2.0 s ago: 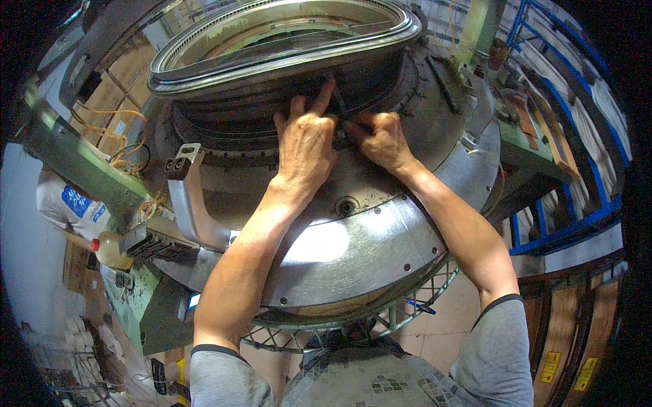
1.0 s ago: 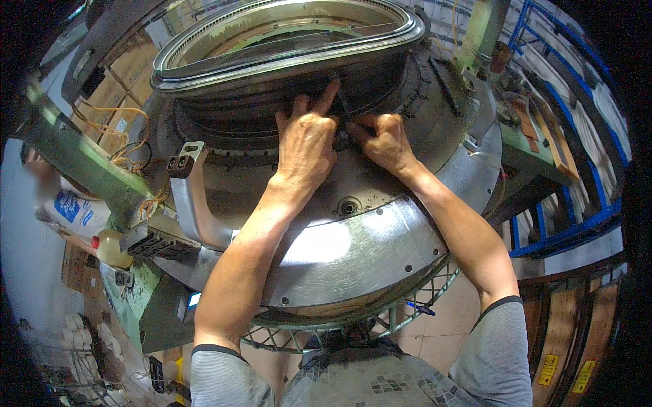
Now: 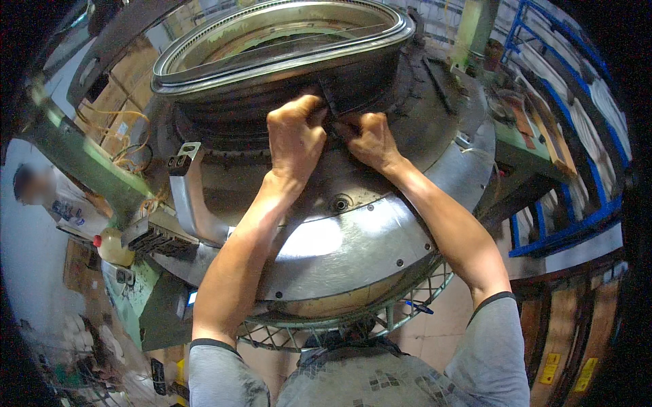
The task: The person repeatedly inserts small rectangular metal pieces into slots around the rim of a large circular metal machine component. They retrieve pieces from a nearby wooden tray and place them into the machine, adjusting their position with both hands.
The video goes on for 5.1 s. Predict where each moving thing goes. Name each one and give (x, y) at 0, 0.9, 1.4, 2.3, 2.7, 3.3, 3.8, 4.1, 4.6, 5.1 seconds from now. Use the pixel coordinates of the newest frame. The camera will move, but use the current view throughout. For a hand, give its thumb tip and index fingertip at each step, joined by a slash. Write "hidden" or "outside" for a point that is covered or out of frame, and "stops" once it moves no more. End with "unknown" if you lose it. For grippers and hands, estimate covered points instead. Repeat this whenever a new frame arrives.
small bunch of thin metal needles: (330, 102) (328, 103) (329, 105) (329, 109) (332, 110) (329, 89) (322, 91) hidden hidden hidden
left hand: (319, 113)/(318, 108) (323, 92)/(313, 85) (325, 89)/(316, 84) (294, 135)/(322, 90) (297, 129)/(318, 105) (291, 120)/(304, 107) (285, 133)/(290, 129) (290, 107)/(300, 97) (262, 120)/(261, 114) (342, 112)/(335, 103)
right hand: (341, 127)/(342, 124) (338, 129)/(337, 126) (335, 128)/(336, 125) (333, 129)/(336, 124) (340, 128)/(345, 133) (333, 100)/(343, 93) (326, 94)/(320, 91) (314, 105)/(303, 104) (392, 150)/(387, 146) (523, 267)/(519, 265)

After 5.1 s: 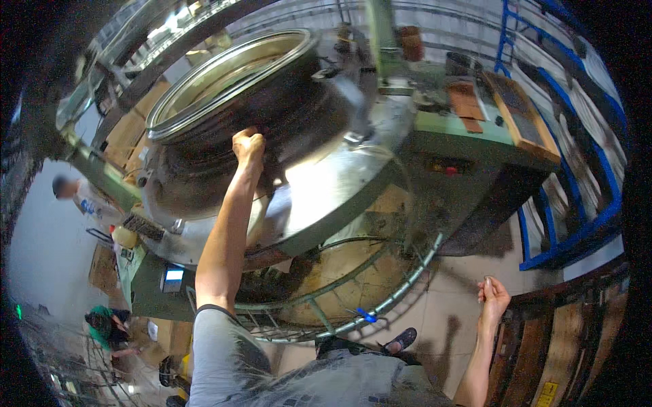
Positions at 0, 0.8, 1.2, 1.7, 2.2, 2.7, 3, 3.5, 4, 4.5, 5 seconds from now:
long stack of thin metal needles: hidden hidden hidden (499, 108) (499, 108) (513, 103) (520, 95) (525, 93) (542, 112) (534, 137) (523, 196)
left hand: (258, 138)/(259, 131) (498, 126)/(502, 114) (489, 129)/(492, 118) (501, 123)/(504, 113) (509, 116)/(511, 107) (511, 95)/(498, 90) (518, 91)/(513, 81) (526, 104)/(525, 96) (542, 125)/(539, 112) (533, 151)/(528, 134) (528, 196)/(513, 175)
right hand: (488, 279)/(485, 276) (539, 123)/(538, 120) (515, 114)/(512, 111) (515, 119)/(510, 115) (514, 114)/(510, 113) (521, 109)/(521, 106) (528, 98)/(529, 94) (528, 87)/(525, 77) (543, 96)/(541, 90) (538, 119)/(535, 114) (522, 176)/(516, 158)

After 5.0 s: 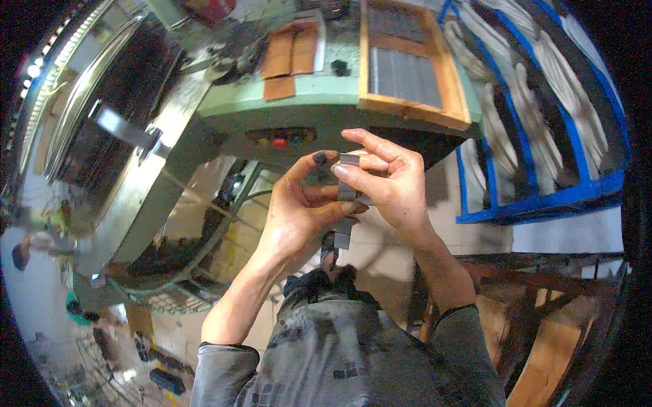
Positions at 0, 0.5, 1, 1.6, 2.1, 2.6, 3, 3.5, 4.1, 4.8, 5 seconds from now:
long stack of thin metal needles: (346, 198) (199, 236) (110, 242) (114, 249) stops
small bunch of thin metal needles: hidden hidden hidden (86, 197) (87, 165) (87, 164) (91, 157) stops
left hand: (351, 203)/(336, 161) (197, 238)/(184, 212) (111, 258)/(91, 239) (79, 205)/(80, 198) (86, 173)/(84, 169) (91, 173)/(89, 165) (99, 185)/(91, 170) (102, 183)/(93, 170) stops
right hand: (339, 170)/(344, 133) (235, 282)/(222, 264) (124, 261)/(126, 258) (103, 210)/(99, 198) (100, 176)/(105, 170) (98, 181)/(103, 185) (102, 170)/(109, 173) stops

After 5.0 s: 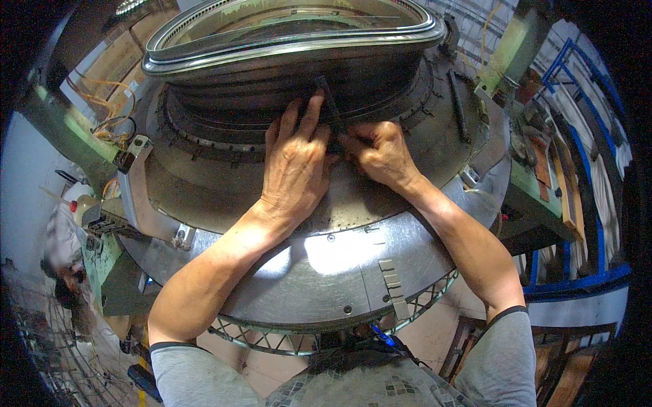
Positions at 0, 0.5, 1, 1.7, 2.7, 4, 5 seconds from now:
small bunch of thin metal needles: (329, 102) (329, 101) (330, 102) (330, 101) (318, 94) (313, 87) hidden
left hand: (328, 158)/(325, 128) (327, 159)/(324, 129) (325, 155)/(322, 131) (325, 153)/(321, 135) (292, 123)/(305, 89) (274, 130)/(310, 75) (360, 320)/(391, 291)
right hand: (343, 136)/(345, 144) (342, 136)/(344, 141) (342, 136)/(343, 141) (350, 142)/(343, 138) (319, 107)/(325, 106) (321, 89)/(309, 88) (402, 299)/(405, 287)

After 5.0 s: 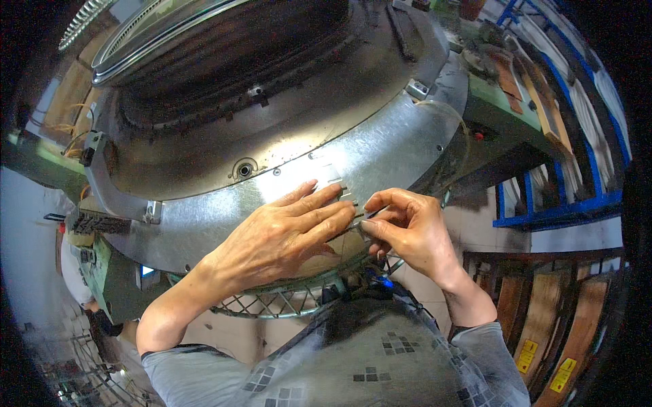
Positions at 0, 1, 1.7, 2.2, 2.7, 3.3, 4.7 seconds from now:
small bunch of thin metal needles: hidden (251, 65) (266, 52) (266, 51) (266, 52) (266, 53) (264, 58)
left hand: (328, 253)/(350, 214) (258, 68)/(255, 64) (261, 95)/(259, 67) (265, 101)/(265, 68) (271, 100)/(264, 69) (269, 101)/(265, 69) (253, 101)/(256, 71)
right hand: (369, 224)/(371, 212) (276, 96)/(289, 102) (284, 78)/(293, 87) (287, 79)/(289, 83) (285, 77)/(290, 82) (287, 80)/(288, 80) (293, 91)/(300, 90)

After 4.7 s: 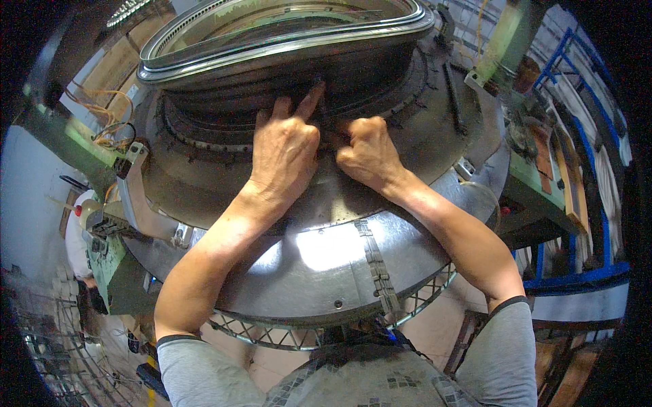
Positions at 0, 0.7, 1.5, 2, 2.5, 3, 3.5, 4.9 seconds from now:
small bunch of thin metal needles: (325, 103) (319, 85) (325, 78) hidden hidden hidden hidden hidden
small bunch of thin metal needles: hidden hidden hidden hidden hidden (391, 251) (337, 141) (336, 96)
left hand: (306, 146)/(315, 116) (293, 119)/(309, 68) (298, 125)/(313, 81) (290, 122)/(320, 83) (336, 250)/(357, 235) (358, 288)/(373, 264) (336, 132)/(328, 118) (304, 125)/(320, 113)
right hand: (348, 145)/(354, 144) (313, 94)/(321, 94) (322, 79)/(340, 83) (387, 176)/(396, 183) (401, 297)/(402, 289) (410, 282)/(414, 275) (367, 184)/(365, 168) (351, 133)/(348, 130)

